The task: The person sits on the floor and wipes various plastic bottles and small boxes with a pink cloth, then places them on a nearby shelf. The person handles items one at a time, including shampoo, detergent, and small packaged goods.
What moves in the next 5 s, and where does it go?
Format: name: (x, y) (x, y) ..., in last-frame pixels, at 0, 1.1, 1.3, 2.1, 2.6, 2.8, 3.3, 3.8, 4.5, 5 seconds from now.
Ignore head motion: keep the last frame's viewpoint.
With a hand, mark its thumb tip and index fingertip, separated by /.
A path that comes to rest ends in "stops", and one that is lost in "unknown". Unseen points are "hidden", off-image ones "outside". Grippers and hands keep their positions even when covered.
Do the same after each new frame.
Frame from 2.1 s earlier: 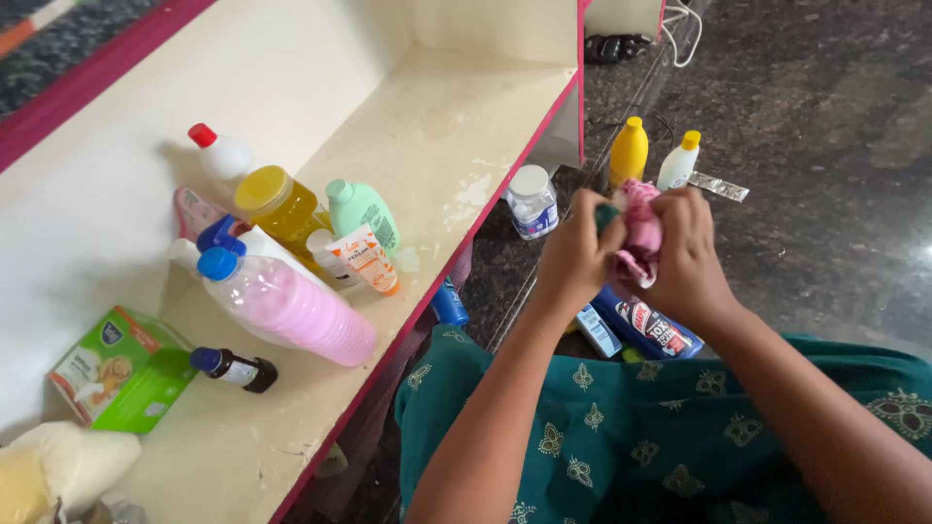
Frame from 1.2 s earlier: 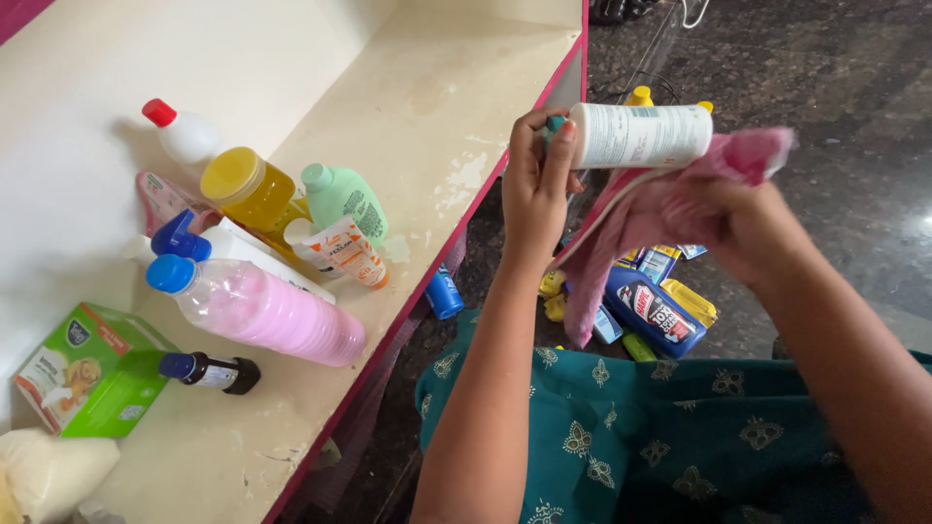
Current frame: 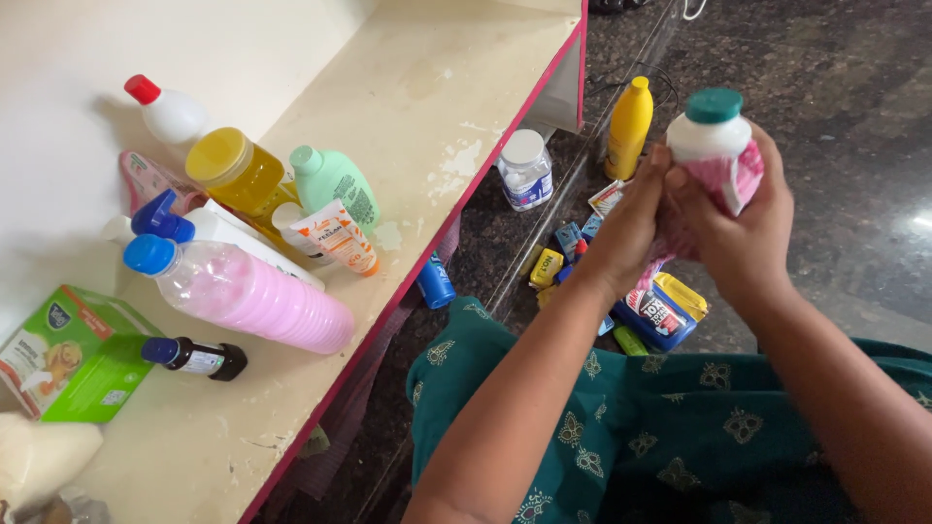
pink striped cloth: (714, 189) (688, 263) (691, 273) (548, 295) (445, 308) (428, 293) (431, 278) (464, 248) (672, 189) (699, 211)
small white bottle with teal cap: (709, 138) (647, 212) (636, 252) (499, 251) (242, 375) (234, 391) (274, 342) (256, 354) (262, 335) (262, 335)
left hand: (654, 149)/(702, 141) (666, 250)/(651, 175) (663, 259)/(650, 216) (505, 291)/(460, 235) (243, 437)/(203, 354) (242, 414)/(199, 375) (283, 359)/(240, 348) (256, 372)/(189, 364) (576, 283)/(571, 271) (577, 356)/(532, 340)
right hand: (673, 173)/(719, 128) (697, 165)/(702, 171) (687, 193)/(687, 190) (519, 195)/(513, 201) (433, 193)/(421, 203) (404, 183)/(386, 190) (415, 169)/(402, 174) (462, 134)/(455, 143) (708, 81)/(696, 88) (670, 169)/(684, 149)

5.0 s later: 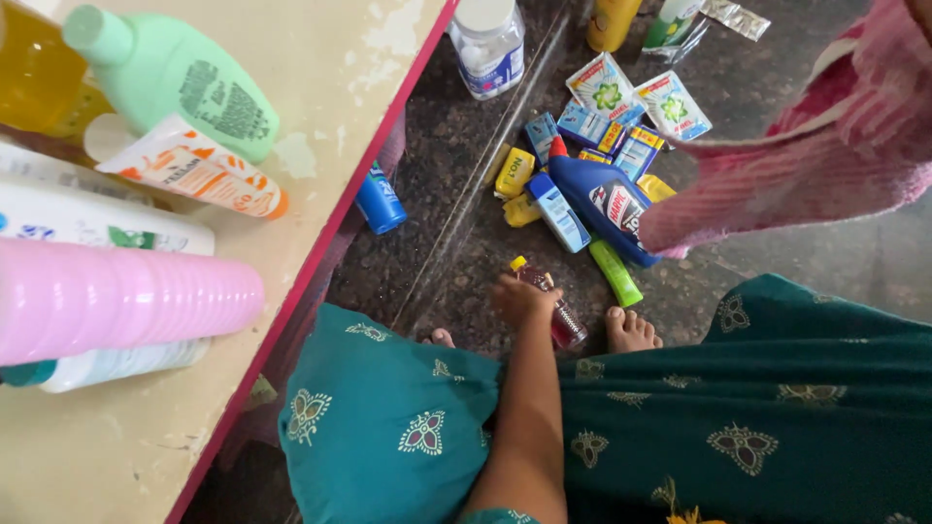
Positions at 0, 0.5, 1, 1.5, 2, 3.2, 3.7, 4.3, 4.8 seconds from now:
pink striped cloth: (808, 153) (745, 158) (795, 211) (810, 48) outside outside outside outside outside
clear yellow-capped bottle of red liquid: (550, 303) (545, 303) (528, 195) (651, 230) (460, 61) (352, 60) (485, 37) outside outside
left hand: (559, 295)/(507, 279) (561, 299)/(535, 290) (563, 199)/(515, 173) (674, 279)/(647, 130) (530, 56)/outside (434, 85)/(328, 25) (535, 32)/outside outside outside
right hand: (772, 74)/(794, 30) (732, 130)/(789, 30) (787, 121)/outside (765, 37)/(755, 28) (581, 192)/(580, 189) (486, 217)/(492, 211) outside outside (707, 170)/outside

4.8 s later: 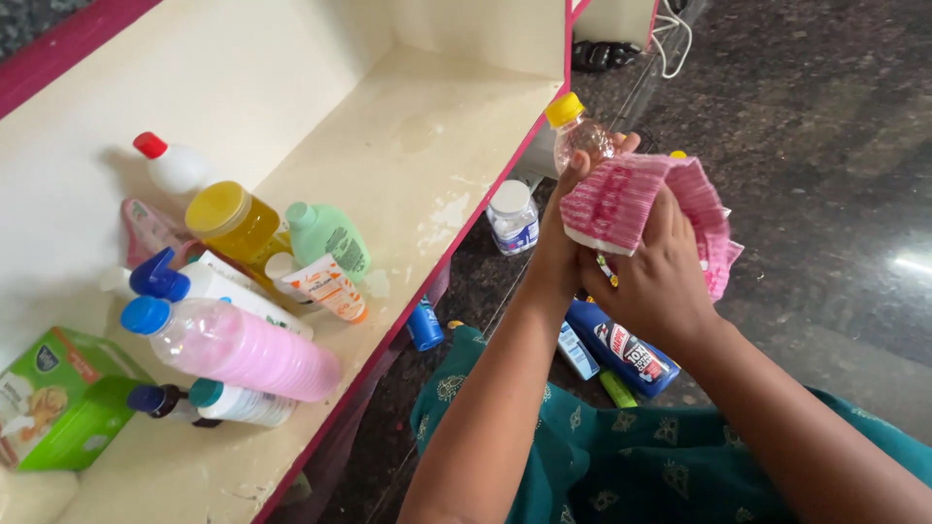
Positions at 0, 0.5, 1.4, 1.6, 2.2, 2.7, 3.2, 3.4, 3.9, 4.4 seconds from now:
pink striped cloth: (648, 204) (668, 234) (669, 285) (694, 259) (677, 223) (703, 185) (699, 195) (690, 196) (699, 185) (718, 180)
clear yellow-capped bottle of red liquid: (585, 153) (620, 179) (636, 192) (776, 124) (704, 136) (679, 134) (671, 149) (673, 135) (656, 143) (667, 142)
left hand: (572, 151)/(619, 139) (615, 163)/(628, 146) (559, 170)/(646, 169) (642, 198)/(697, 251) (561, 162)/(620, 152) (688, 247)/(668, 220) (675, 254)/(631, 181) (671, 241)/(603, 151) (662, 234)/(627, 150) (656, 233)/(627, 148)
right hand: (585, 256)/(598, 195) (612, 236)/(643, 195) (629, 252)/(621, 187) (736, 176)/(732, 120) (663, 188)/(671, 137) (688, 175)/(684, 154) (726, 158)/(692, 171) (727, 154)/(683, 165) (645, 194)/(669, 165) (651, 193)/(665, 176)

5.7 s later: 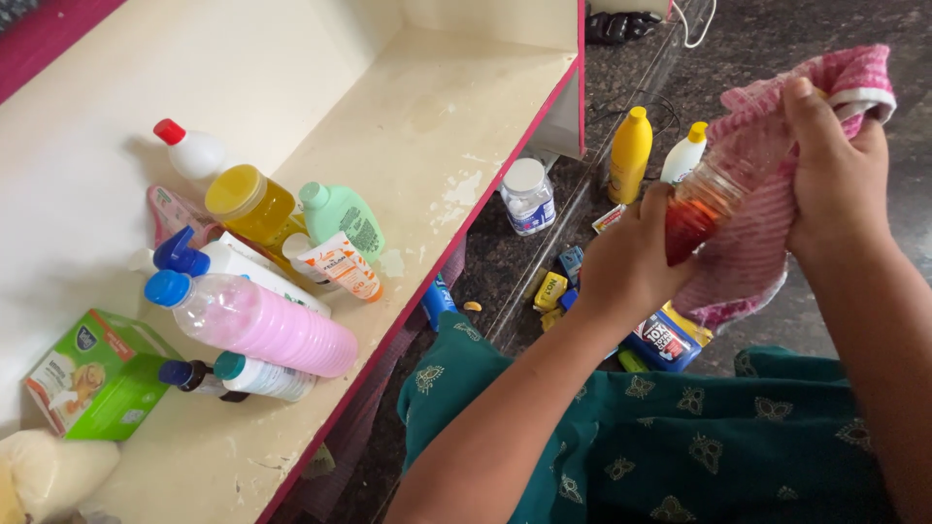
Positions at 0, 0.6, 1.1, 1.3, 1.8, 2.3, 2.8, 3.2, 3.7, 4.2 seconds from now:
pink striped cloth: (765, 196) (807, 168) (703, 234) (669, 242) (662, 183) (626, 274) (602, 301) (604, 283) (618, 262) (646, 245)
clear yellow-capped bottle of red liquid: (728, 178) (746, 266) (671, 219) (690, 180) (622, 160) (617, 151) (604, 143) (433, 165) (389, 183) (379, 208)
left hand: (699, 264)/(665, 188) (713, 324)/(746, 303) (654, 283)/(626, 238) (633, 232)/(616, 221) (656, 223)/(628, 164) (640, 199)/(615, 156) (625, 205)/(593, 147) (453, 194)/(413, 167) (403, 211)/(350, 164) (425, 205)/(321, 168)
right hand: (803, 91)/(802, 87) (855, 151)/(787, 150) (711, 140)/(735, 136) (641, 191)/(662, 181) (633, 163)/(647, 155) (679, 163)/(631, 163) (614, 190)/(599, 185) (608, 180)/(594, 211) (628, 167)/(622, 198) (666, 143)/(652, 163)

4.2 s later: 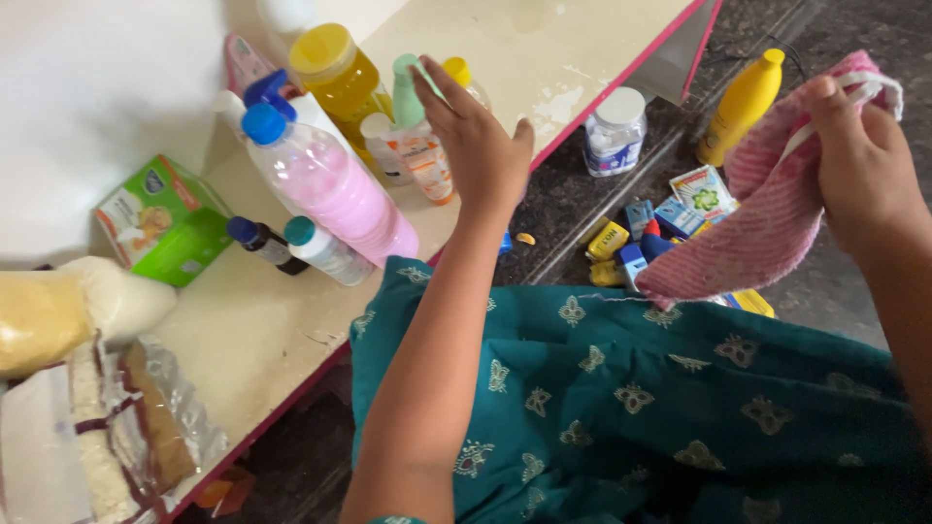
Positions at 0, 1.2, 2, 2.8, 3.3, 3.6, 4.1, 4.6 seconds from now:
pink striped cloth: (757, 211) (767, 173) (768, 173) (778, 194) (848, 149) (801, 216) (899, 156) (746, 134)
light blue lotion bottle with dark blue cap: (633, 263) (622, 268) (634, 234) (771, 102) (847, 65) (850, 112) (863, 128) (754, 28)
left hand: (520, 121)/(425, 50) (643, 305)/(649, 291) (652, 228)/(617, 211) (725, 106)/(671, 69) (817, 92)/(798, 88) (822, 119)/(798, 148) (819, 114)/(793, 136) (699, 43)/(714, 71)
right hand: (829, 91)/(794, 116) (739, 166)/(776, 159) (736, 151)/(792, 167) (890, 74)/(863, 74) (885, 101)/(849, 104) outside/(876, 93) outside (697, 179)/(703, 158)

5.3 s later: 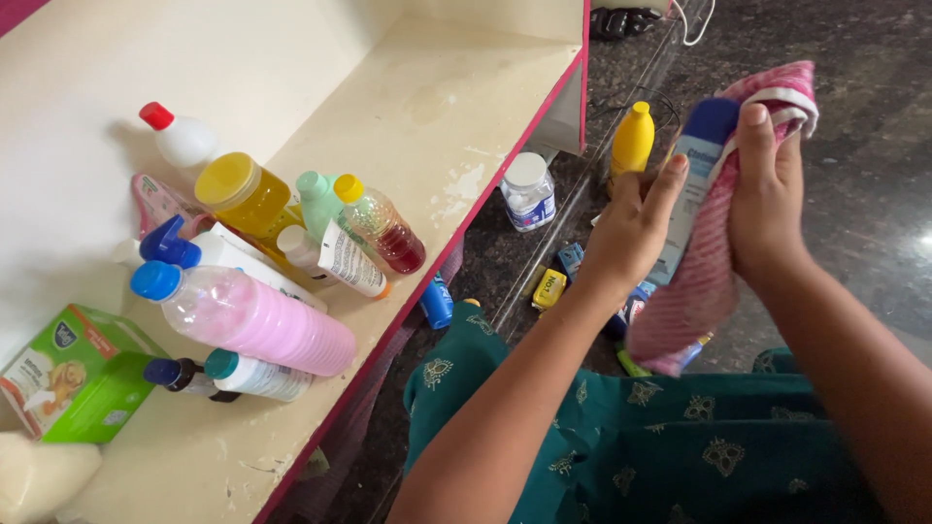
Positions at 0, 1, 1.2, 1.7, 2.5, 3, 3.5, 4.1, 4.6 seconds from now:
pink striped cloth: (714, 240) (662, 238) (673, 196) (671, 246) (645, 296) (616, 280) (658, 271) (708, 247) (778, 267)
light blue lotion bottle with dark blue cap: (689, 189) (667, 136) (634, 146) (665, 144) (662, 158) (583, 142) (679, 146) (727, 132) (737, 223)
left hand: (669, 172)/(659, 187) (614, 133)/(624, 91) (574, 126)/(595, 85) (660, 155)/(638, 102) (688, 183)/(635, 136) (583, 126)/(563, 109) (641, 143)/(652, 116) (722, 186)/(708, 120) (747, 224)/(753, 167)
right hand: (757, 114)/(732, 123) (665, 179)/(672, 162) (628, 215)/(636, 195) (715, 163)/(674, 179) (650, 204)/(620, 216) (625, 207)/(624, 216) (723, 163)/(700, 177) (733, 143)/(786, 106) (799, 160)/(789, 132)

